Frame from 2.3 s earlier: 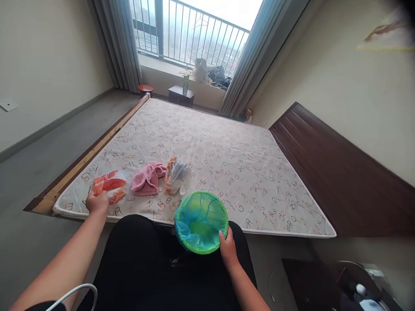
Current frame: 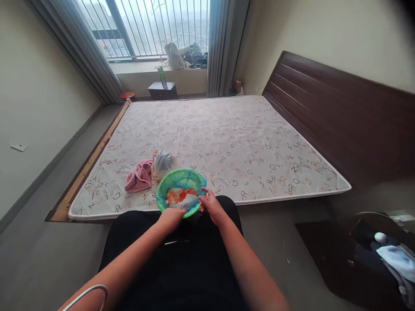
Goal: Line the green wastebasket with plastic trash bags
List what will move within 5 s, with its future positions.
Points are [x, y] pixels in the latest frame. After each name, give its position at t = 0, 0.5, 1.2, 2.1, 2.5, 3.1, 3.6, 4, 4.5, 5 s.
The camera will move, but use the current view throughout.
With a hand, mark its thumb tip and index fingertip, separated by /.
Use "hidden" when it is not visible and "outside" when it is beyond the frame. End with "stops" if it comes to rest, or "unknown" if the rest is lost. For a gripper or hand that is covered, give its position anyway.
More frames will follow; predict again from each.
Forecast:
green mesh wastebasket: [182, 193] [195, 195] [190, 190] [187, 198] [188, 207] [183, 200] [182, 197] [182, 200] [186, 206] [183, 212]
blue drawstring trash bag: [184, 190] [197, 193] [196, 189] [189, 198] [190, 207] [184, 200] [182, 197] [182, 200] [186, 207] [182, 214]
crumpled red and white plastic bag: [182, 200] [196, 197] hidden [187, 199] [188, 208] [182, 198] [181, 194] [181, 199] [190, 202] [185, 208]
left hand: [182, 216]/[188, 215] [160, 205]/[162, 204] [175, 204]/[173, 196] [154, 193]/[156, 192] [161, 200]/[162, 199] [160, 181]/[159, 187] [167, 176]/[165, 182] [168, 184]/[171, 185] [177, 197]/[176, 200] [179, 195]/[181, 193]
right hand: [201, 195]/[202, 189] [213, 192]/[216, 192] [209, 197]/[212, 196] [211, 194]/[216, 192] [214, 195]/[219, 192] [207, 189]/[208, 186] [205, 188]/[206, 182] [203, 189]/[205, 182] [205, 192]/[206, 185] [203, 198]/[205, 191]

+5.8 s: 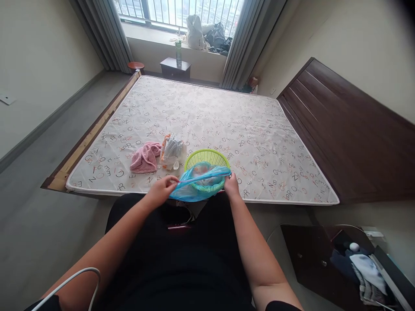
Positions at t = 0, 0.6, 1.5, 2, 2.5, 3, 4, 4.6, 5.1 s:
green mesh wastebasket: [207, 166] [217, 168] stops
blue drawstring trash bag: [200, 183] [210, 171] [224, 178] [224, 183] [227, 187] [217, 180] [213, 185] [211, 180] [211, 184]
left hand: [177, 185]/[177, 184] [182, 151]/[182, 147] [222, 167]/[225, 172] [223, 172]/[223, 178] [229, 181]/[230, 179] unknown
right hand: [225, 173]/[225, 173] [251, 155]/[249, 146] [232, 145]/[234, 159] [233, 157]/[230, 160] [242, 151]/[239, 162] [223, 158]/[224, 161] [220, 176]/[213, 173] [215, 178]/[214, 174] [216, 173]/[207, 180]

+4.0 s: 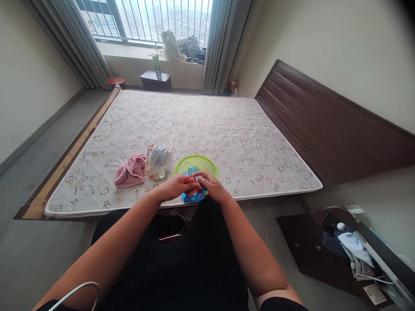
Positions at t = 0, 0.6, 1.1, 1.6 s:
left hand: [199, 184]/[199, 190] [188, 186]/[193, 186] [195, 198]/[202, 193] [181, 190]/[184, 196]
right hand: [198, 178]/[193, 177] [195, 181]/[195, 178] [195, 176]/[188, 184] [206, 184]/[206, 180]

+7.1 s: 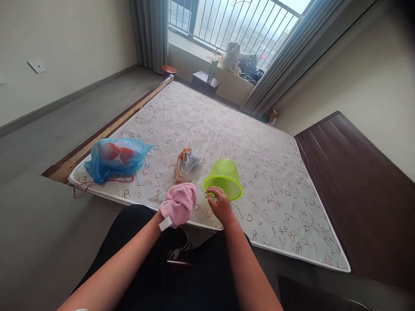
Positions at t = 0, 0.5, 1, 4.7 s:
green mesh wastebasket: [224, 180] [240, 185] [237, 194] [237, 194]
pink towel: hidden [171, 171] [187, 177] [187, 177]
white plastic bag with orange print: [188, 166] [188, 166] hidden [183, 185]
right hand: [209, 195]/[207, 188] [250, 199]/[250, 196] [216, 222]/[214, 218] [256, 261]/[250, 259]

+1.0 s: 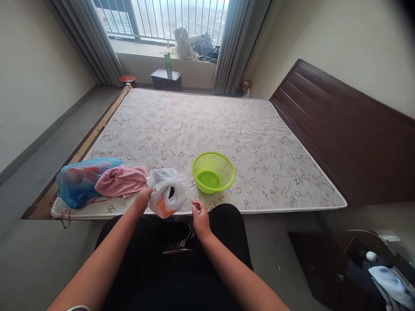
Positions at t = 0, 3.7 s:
right hand: [192, 207]/[192, 204] [225, 228]/[221, 228]

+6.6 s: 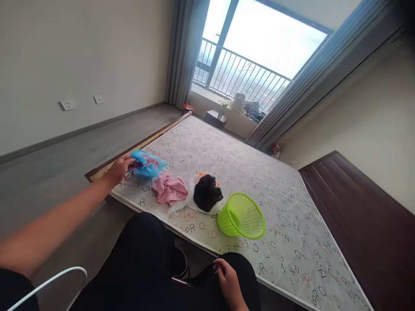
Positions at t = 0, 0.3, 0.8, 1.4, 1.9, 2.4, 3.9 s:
blue drawstring trash bag: [150, 179] [162, 198] [238, 285] [242, 289] [237, 296] [230, 284] outside
right hand: [217, 263]/[213, 263] [212, 240]/[206, 237] [241, 248]/[240, 239] [258, 265]/[251, 261] [256, 270]/[250, 266] [304, 275]/[290, 271] outside

